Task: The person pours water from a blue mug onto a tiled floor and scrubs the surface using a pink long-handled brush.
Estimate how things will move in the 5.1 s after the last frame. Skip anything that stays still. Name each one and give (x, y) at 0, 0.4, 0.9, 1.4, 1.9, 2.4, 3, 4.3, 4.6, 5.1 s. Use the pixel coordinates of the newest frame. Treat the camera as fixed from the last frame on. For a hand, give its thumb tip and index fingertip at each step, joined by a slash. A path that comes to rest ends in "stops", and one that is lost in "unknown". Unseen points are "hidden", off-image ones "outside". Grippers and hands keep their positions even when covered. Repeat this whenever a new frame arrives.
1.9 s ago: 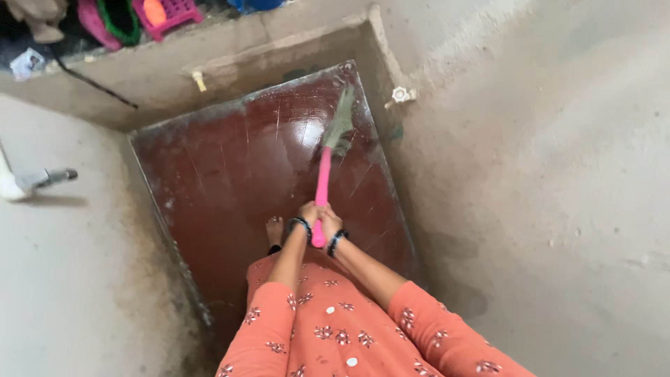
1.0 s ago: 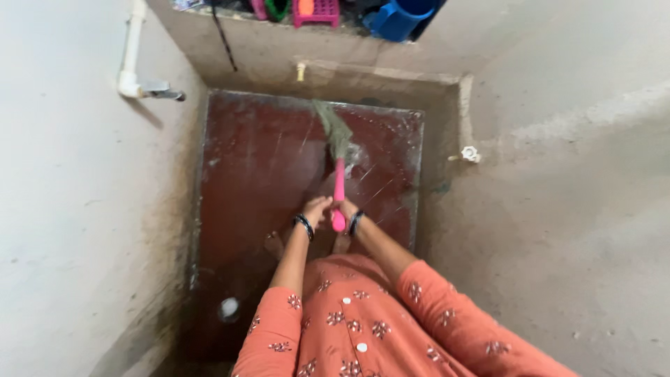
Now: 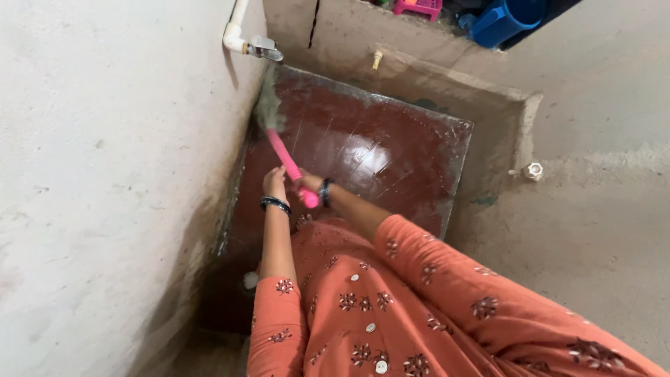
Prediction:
pink-handled brush: (274, 138) (289, 126) (284, 127) (280, 150) (278, 158) (313, 134) (295, 127) (370, 148) (286, 155) (410, 158)
left hand: (282, 166)/(280, 163) (279, 172)/(279, 170) (271, 182)/(270, 177) (278, 178)/(275, 174) (279, 181)/(276, 177) (285, 179)/(284, 175) (272, 181)/(272, 180) (330, 168)/(330, 164) (308, 168)/(306, 165) (352, 168)/(348, 163)
right hand: (291, 181)/(288, 174) (308, 156)/(305, 156) (316, 145)/(311, 146) (324, 159)/(319, 160) (323, 174)/(314, 175) (302, 184)/(305, 180) (288, 177)/(288, 175) (362, 178)/(361, 177) (311, 185)/(308, 181) (423, 193)/(417, 196)

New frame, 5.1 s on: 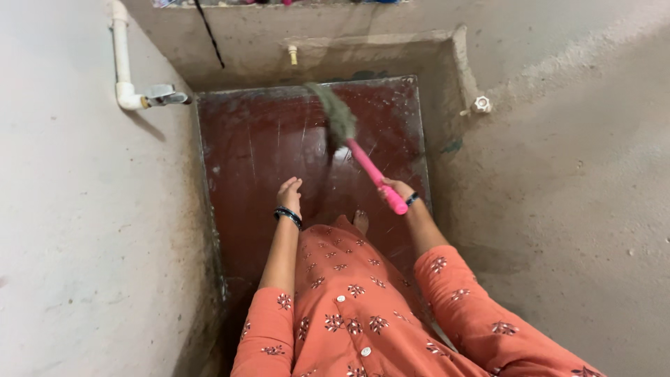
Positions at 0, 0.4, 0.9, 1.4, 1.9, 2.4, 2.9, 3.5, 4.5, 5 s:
pink-handled brush: (353, 146) (318, 153) (282, 151) (365, 141) (250, 178) (373, 169) (271, 194) (403, 214) (414, 218) (291, 251)
left hand: (300, 177)/(296, 173) (287, 184)/(285, 181) (278, 189)/(276, 185) (287, 184)/(286, 179) (292, 183)/(295, 189) (367, 195)/(366, 201) (296, 228)/(302, 225) (408, 249)/(401, 254) (413, 252)/(412, 251) (332, 269)/(332, 265)
right hand: (378, 175)/(374, 179) (318, 190)/(321, 191) (322, 165)/(313, 166) (351, 163)/(354, 163) (284, 205)/(285, 196) (358, 199)/(354, 196) (286, 233)/(282, 231) (401, 249)/(394, 248) (406, 254)/(404, 247) (318, 280)/(309, 274)

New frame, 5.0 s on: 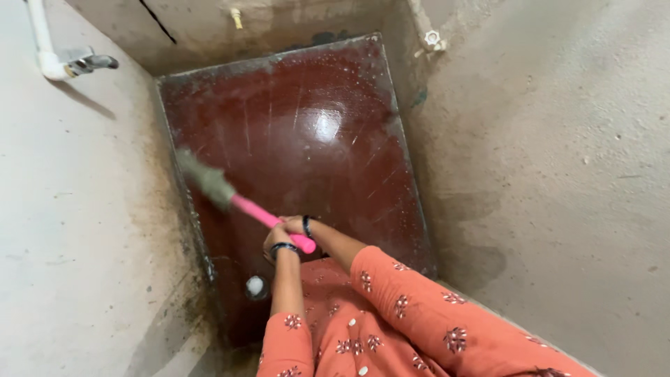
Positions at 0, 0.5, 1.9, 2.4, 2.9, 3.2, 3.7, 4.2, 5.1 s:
pink-handled brush: (240, 202) (346, 170) (254, 179) (323, 183) (291, 180) (275, 182) (356, 187) (224, 185) (229, 201)
left hand: (285, 218)/(287, 215) (344, 210)/(342, 211) (278, 216)/(280, 214) (333, 214)/(334, 213) (304, 218)/(304, 222) (305, 213)/(304, 216) (336, 216)/(338, 215) (263, 217)/(268, 217) (258, 220)/(268, 215)
right hand: (269, 228)/(262, 224) (338, 209)/(337, 207) (271, 223)/(271, 215) (327, 221)/(327, 216) (297, 216)/(296, 211) (301, 216)/(296, 216) (330, 218)/(333, 214) (265, 220)/(270, 205) (257, 233)/(269, 231)

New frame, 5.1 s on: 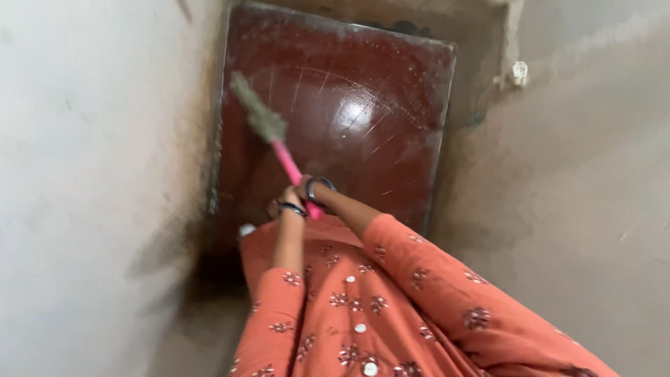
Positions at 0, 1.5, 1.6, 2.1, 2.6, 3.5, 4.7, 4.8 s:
pink-handled brush: (278, 147) (291, 263) (293, 253) (272, 336) (320, 243) (283, 273) (304, 317) (303, 295)
left hand: (298, 176)/(307, 175) (326, 272)/(320, 267) (327, 270)/(324, 264) (315, 311)/(312, 306) (330, 263)/(329, 266) (315, 285)/(317, 279) (337, 301)/(337, 296) (338, 293)/(338, 289)
right hand: (294, 187)/(303, 190) (331, 286)/(319, 281) (331, 282)/(319, 275) (321, 314)/(308, 308) (333, 268)/(333, 268) (321, 288)/(317, 286) (341, 309)/(334, 308) (343, 300)/(333, 296)

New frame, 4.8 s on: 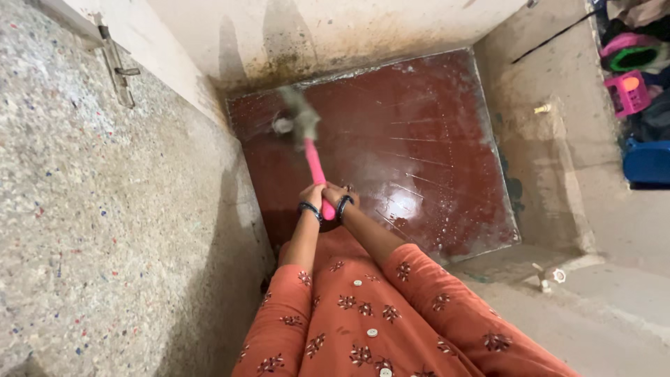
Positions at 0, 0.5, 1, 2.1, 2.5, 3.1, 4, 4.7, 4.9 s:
pink-handled brush: (311, 149) (268, 161) (377, 139) (365, 134) (405, 155) (356, 154) (383, 175) (455, 183) (416, 184)
left hand: (324, 181)/(326, 181) (307, 184)/(311, 186) (362, 168)/(361, 171) (371, 169)/(370, 174) (402, 190)/(399, 192) (366, 197)/(363, 200) (399, 208)/(400, 213) (441, 210)/(439, 216) (419, 214)/(423, 219)
right hand: (319, 188)/(315, 182) (300, 190)/(293, 189) (358, 175)/(355, 169) (370, 172)/(366, 171) (399, 194)/(395, 187) (363, 199)/(361, 193) (400, 211)/(394, 211) (435, 216)/(432, 215) (411, 221)/(411, 224)

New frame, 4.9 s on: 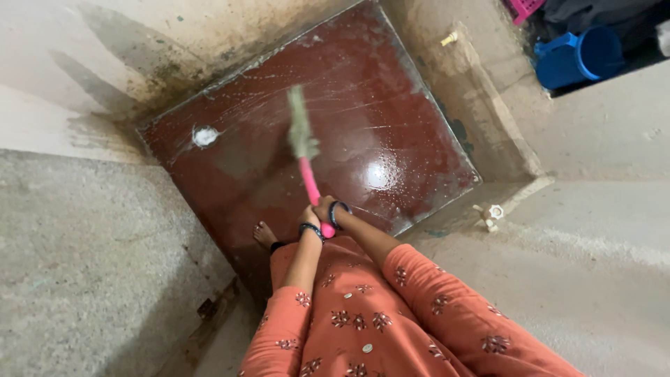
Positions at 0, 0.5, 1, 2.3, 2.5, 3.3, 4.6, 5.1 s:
pink-handled brush: (305, 163) (312, 161) (285, 188) (238, 214) (214, 235) (224, 216) (184, 113) (198, 133)
left hand: (314, 194)/(323, 197) (339, 187)/(340, 192) (310, 202)/(318, 208) (262, 232)/(269, 232) (244, 234)/(250, 234) (251, 202)/(261, 199) (209, 107)/(216, 106) (219, 100)/(222, 102)
right hand: (310, 203)/(316, 205) (332, 195)/(331, 190) (306, 212)/(306, 222) (256, 242)/(253, 245) (246, 245)/(250, 249) (261, 211)/(256, 214) (211, 105)/(209, 112) (221, 87)/(221, 95)

